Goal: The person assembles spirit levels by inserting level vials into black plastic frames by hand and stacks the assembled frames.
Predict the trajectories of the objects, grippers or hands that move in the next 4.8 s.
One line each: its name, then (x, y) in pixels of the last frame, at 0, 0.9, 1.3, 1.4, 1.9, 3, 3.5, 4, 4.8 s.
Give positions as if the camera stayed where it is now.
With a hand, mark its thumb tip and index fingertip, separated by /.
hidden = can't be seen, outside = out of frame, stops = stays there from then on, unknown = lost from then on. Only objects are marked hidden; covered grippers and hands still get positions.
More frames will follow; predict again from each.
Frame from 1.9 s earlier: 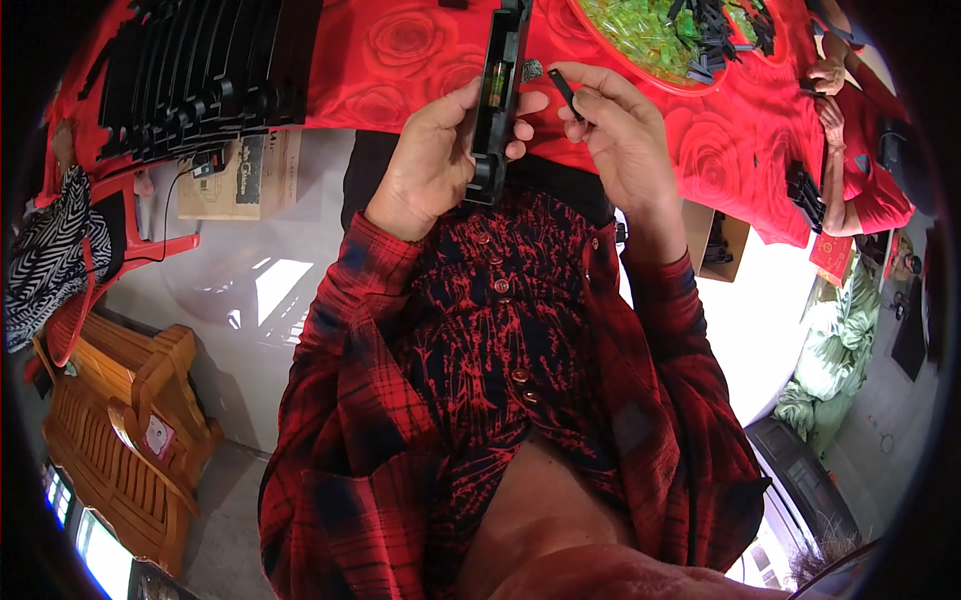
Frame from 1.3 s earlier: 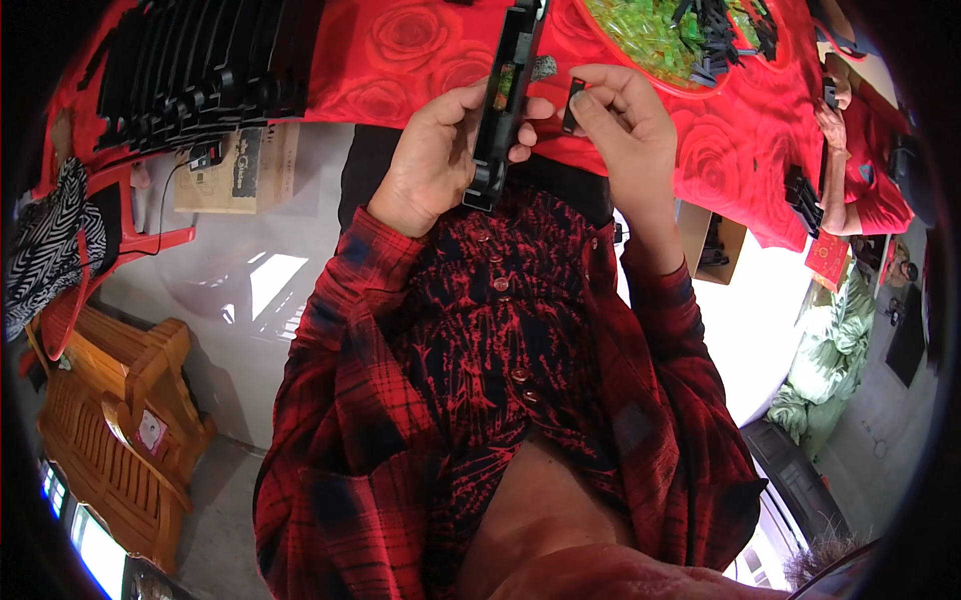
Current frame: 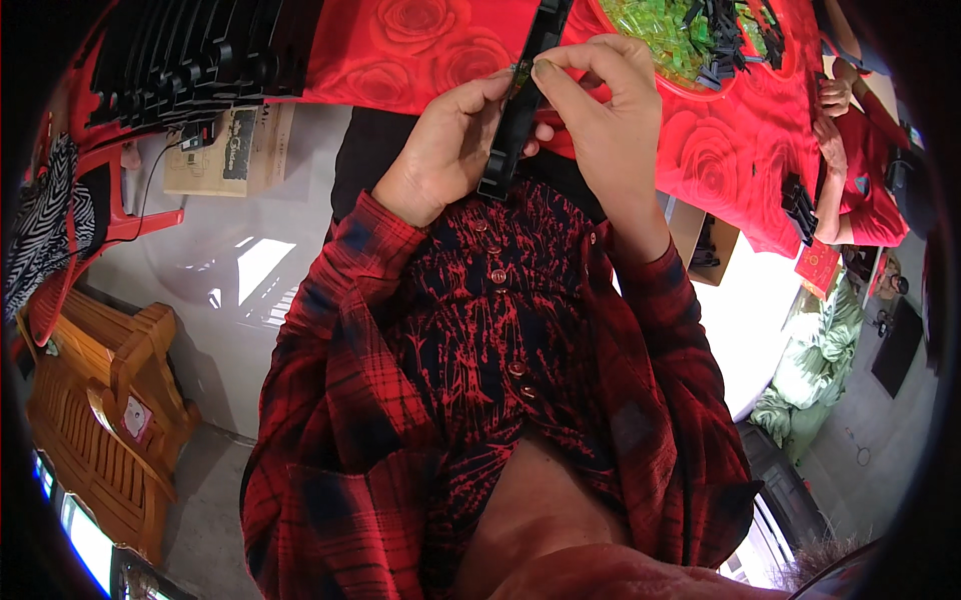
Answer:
black plastic spirit level frame: (524, 87) (529, 99) (533, 98) (533, 98) (532, 95) (544, 98) stops
left hand: (496, 73)/(543, 77) (507, 83)/(550, 89) (536, 97)/(555, 110) (539, 103)/(554, 111) (532, 107)/(540, 113) (537, 108)/(548, 110) (538, 107)/(546, 117) (539, 103)/(532, 105) (542, 104)/(536, 114)
right hand: (541, 71)/(546, 65) (542, 71)/(545, 68) (549, 76)/(553, 74) (550, 78)/(553, 77) (551, 83)/(547, 77) (588, 59)/(620, 33) (587, 62)/(610, 23) (580, 66)/(613, 15) (581, 72)/(625, 29)

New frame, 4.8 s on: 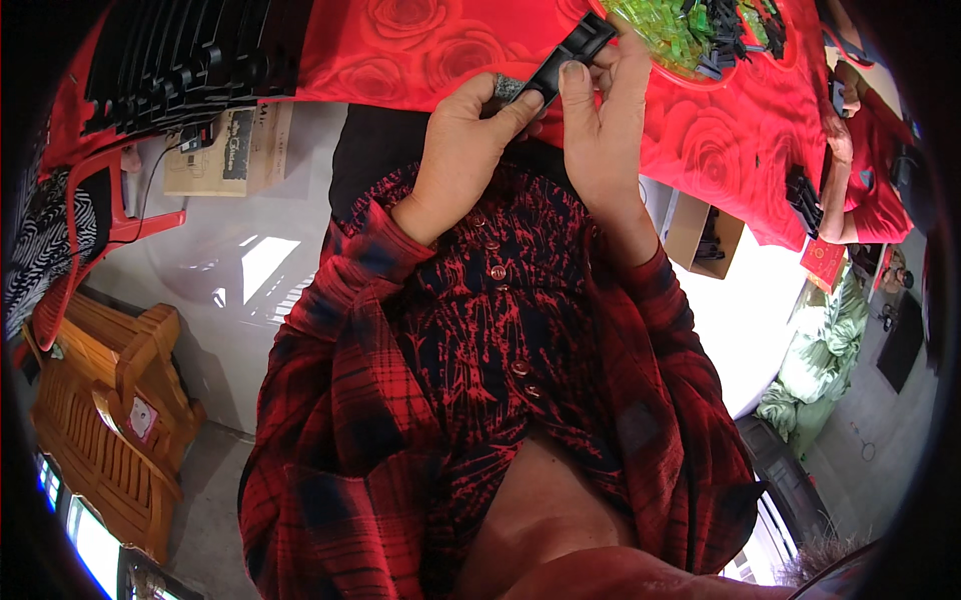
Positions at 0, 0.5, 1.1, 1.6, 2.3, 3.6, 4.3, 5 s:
black plastic spirit level frame: (539, 90) (540, 93) (538, 97) (542, 93) (556, 88) (534, 37) (550, 49) (552, 67)
left hand: (536, 96)/(531, 106) (537, 101)/(531, 109) (532, 110)/(540, 118) (530, 101)/(541, 112) (515, 47)/outside (520, 57)/(527, 58) (537, 64)/(532, 70) (546, 76)/(534, 87)
right hand: (575, 62)/(620, 17) (571, 77)/(621, 34) (576, 57)/(606, 13) (572, 64)/(615, 25) (586, 123)/(595, 89) outside outside outside

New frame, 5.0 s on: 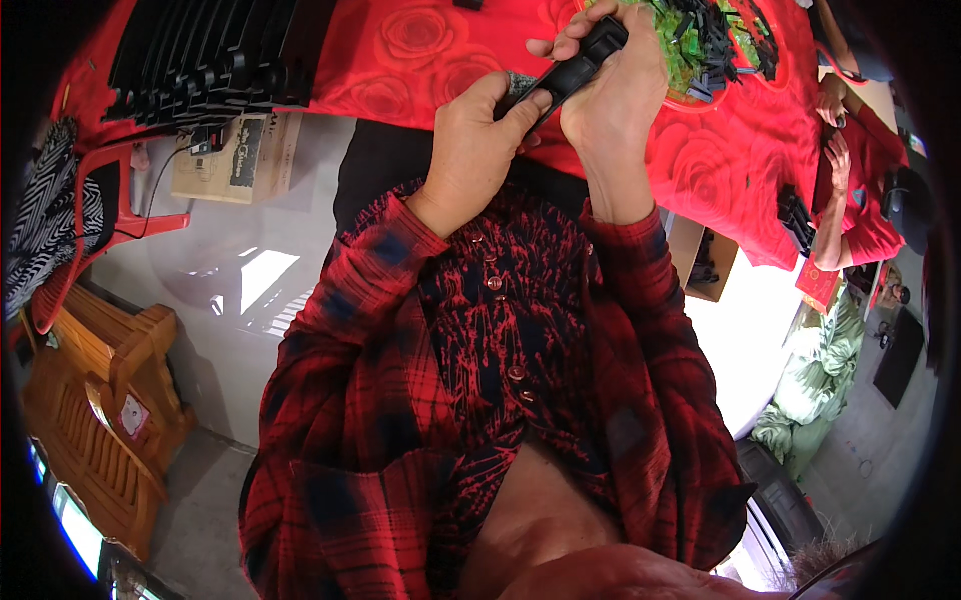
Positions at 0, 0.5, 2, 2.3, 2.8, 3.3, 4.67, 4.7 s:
black plastic spirit level frame: (550, 88) (553, 88) (522, 107) (522, 109) (534, 108) (543, 113) (513, 82) (522, 78)
left hand: (545, 97)/(533, 108) (545, 102)/(549, 106) (519, 112)/(510, 110) (520, 115)/(510, 114) (526, 113)/(514, 128) (535, 120)/(530, 128) (461, 55)/(488, 60) (466, 75)/(483, 61)
right hand: (649, 9)/(604, 16) (645, 14)/(604, 15) (557, 122)/(541, 104) (560, 128)/(542, 107) (587, 76)/(583, 54) (610, 76)/(606, 55) (625, 63)/(608, 54) (620, 61)/(602, 52)

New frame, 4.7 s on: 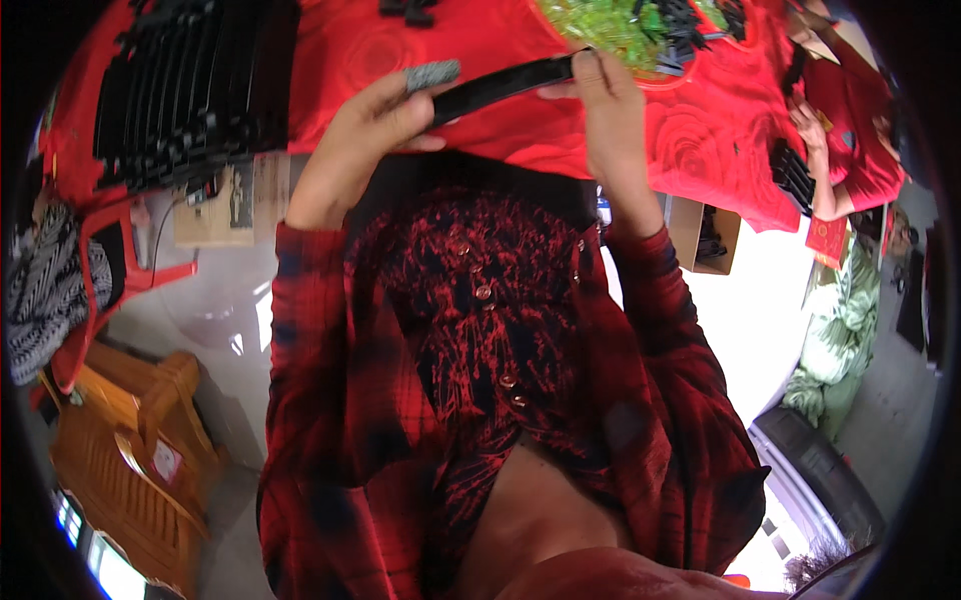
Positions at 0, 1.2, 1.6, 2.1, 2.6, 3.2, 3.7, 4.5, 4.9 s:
black plastic spirit level frame: (488, 88) (446, 69) (450, 69) (460, 61) (456, 64) (460, 64) (453, 63) (494, 80) (504, 83)
green level vial: hidden hidden (564, 10) (477, 40) (474, 48) (473, 51) (484, 34) (603, 9) (614, 9)
left hand: (429, 98)/(447, 78) (452, 102)/(416, 74) (441, 99)/(416, 79) (452, 74)/(426, 69) (454, 73)/(425, 69) (455, 75)/(426, 68) (428, 74)/(420, 56) (481, 83)/(516, 60) (490, 98)/(505, 55)
right hand: (584, 54)/(566, 47) (592, 39)/(604, 35) (579, 22)/(582, 16) (492, 41)/(484, 30) (486, 48)/(479, 38) (486, 56)/(476, 44) (499, 36)/(493, 26) (607, 21)/(602, 10) (619, 21)/(615, 9)

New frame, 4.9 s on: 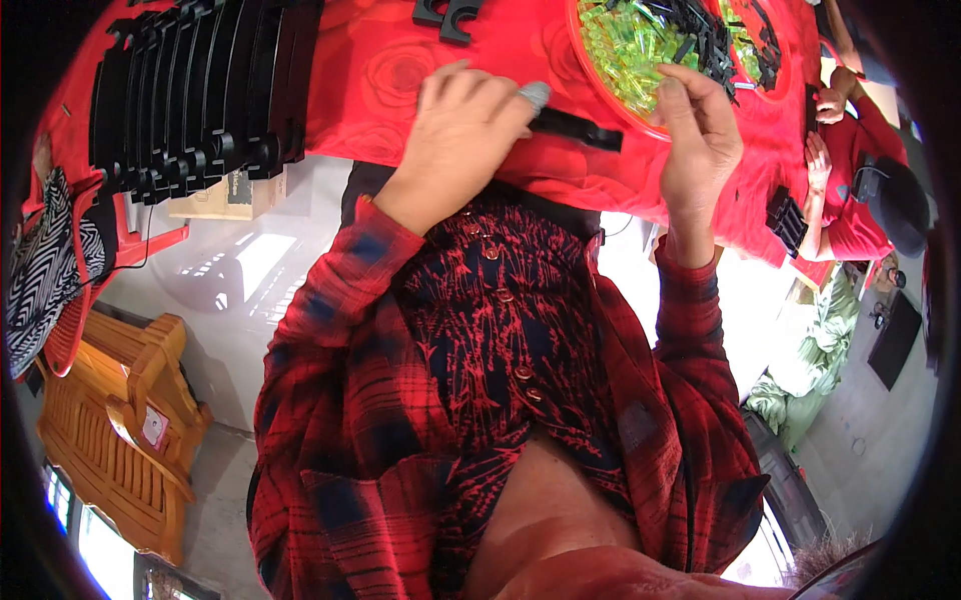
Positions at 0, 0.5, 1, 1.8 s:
black plastic spirit level frame: (533, 120) (472, 109) stops
green level vial: (659, 70) (515, 99) (507, 93) (506, 93)
left hand: (515, 130)/(539, 94) (461, 126)/(449, 91) stops
right hand: (661, 85)/(661, 70) (526, 99)/(527, 91) (515, 97)/(519, 89) (511, 94)/(515, 86)

